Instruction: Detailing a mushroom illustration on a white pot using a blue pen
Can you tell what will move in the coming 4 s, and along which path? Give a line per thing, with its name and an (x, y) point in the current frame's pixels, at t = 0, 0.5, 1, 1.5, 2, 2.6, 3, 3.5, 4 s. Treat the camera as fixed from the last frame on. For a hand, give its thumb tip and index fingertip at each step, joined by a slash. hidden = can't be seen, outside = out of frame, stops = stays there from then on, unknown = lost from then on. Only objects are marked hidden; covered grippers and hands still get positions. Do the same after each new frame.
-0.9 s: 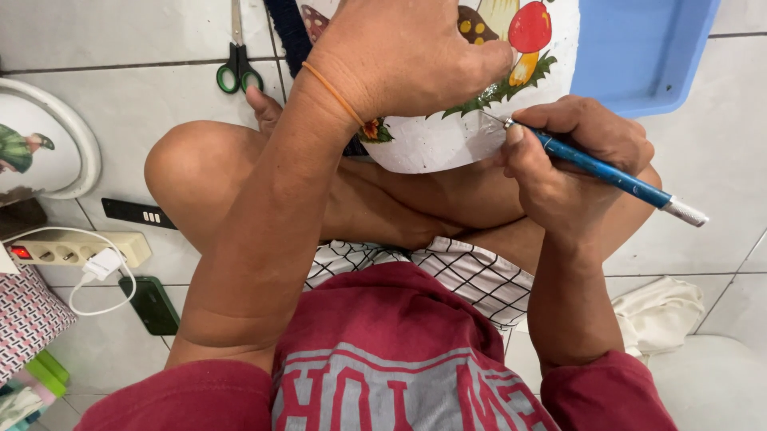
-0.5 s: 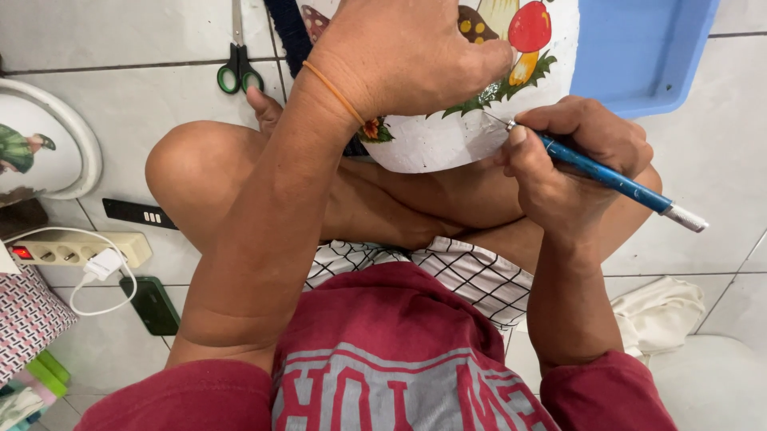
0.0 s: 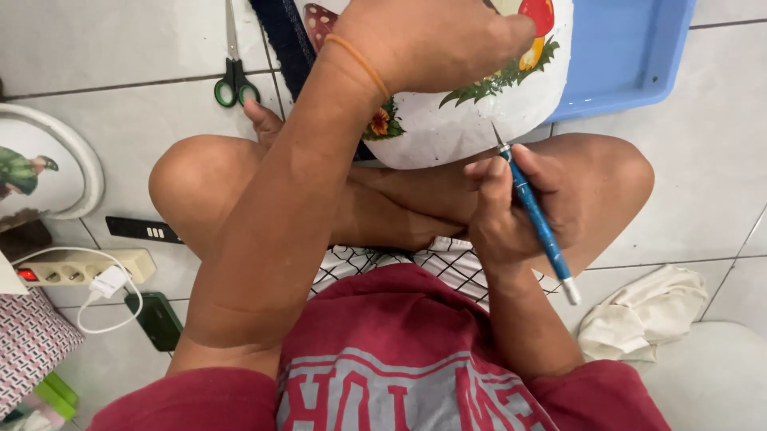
blue pen-style craft knife: (536, 215) (499, 209) (486, 205) (489, 202) (484, 196) (461, 190) (459, 193) (462, 201) (476, 230)
white pot with mushroom illustrations: (441, 66) (425, 64) (416, 62) (414, 55) stops
left hand: (483, 35)/(475, 38) (492, 30)/(476, 39) (522, 17)/(481, 37) (533, 11)/(491, 23) (529, 7)/(488, 37) (535, 8)/(488, 28) (536, 6)/(489, 25) (535, 6)/(492, 19) (534, 6)/(490, 14)
right hand: (503, 160)/(521, 155) (490, 138)/(500, 141) (483, 132)/(488, 140) (485, 133)/(489, 136) (485, 122)/(484, 134) (472, 119)/(480, 133) (469, 123)/(473, 141) (466, 136)/(469, 148) (466, 159)/(473, 162)

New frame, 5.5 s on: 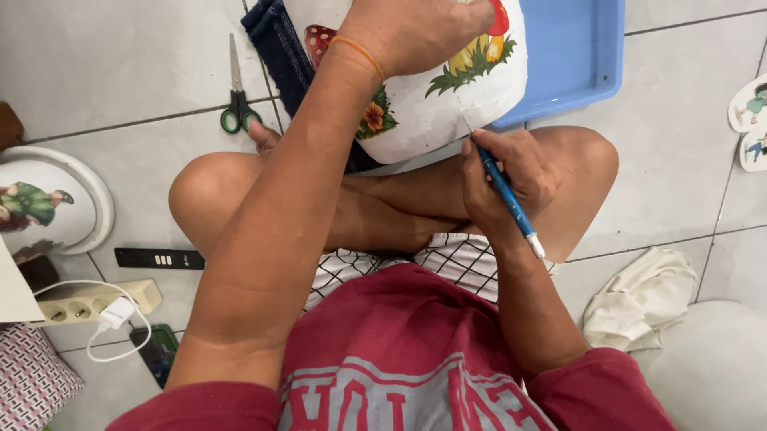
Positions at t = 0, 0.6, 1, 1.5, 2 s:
blue pen-style craft knife: (505, 190) (533, 186) (545, 195) (546, 205) (544, 205)
white pot with mushroom illustrations: hidden (438, 60) (453, 67) stops
right hand: (471, 134)/(477, 133) (498, 141)/(510, 132) (514, 153)/(531, 145) (515, 166)/(530, 159) (517, 167)/(530, 161)

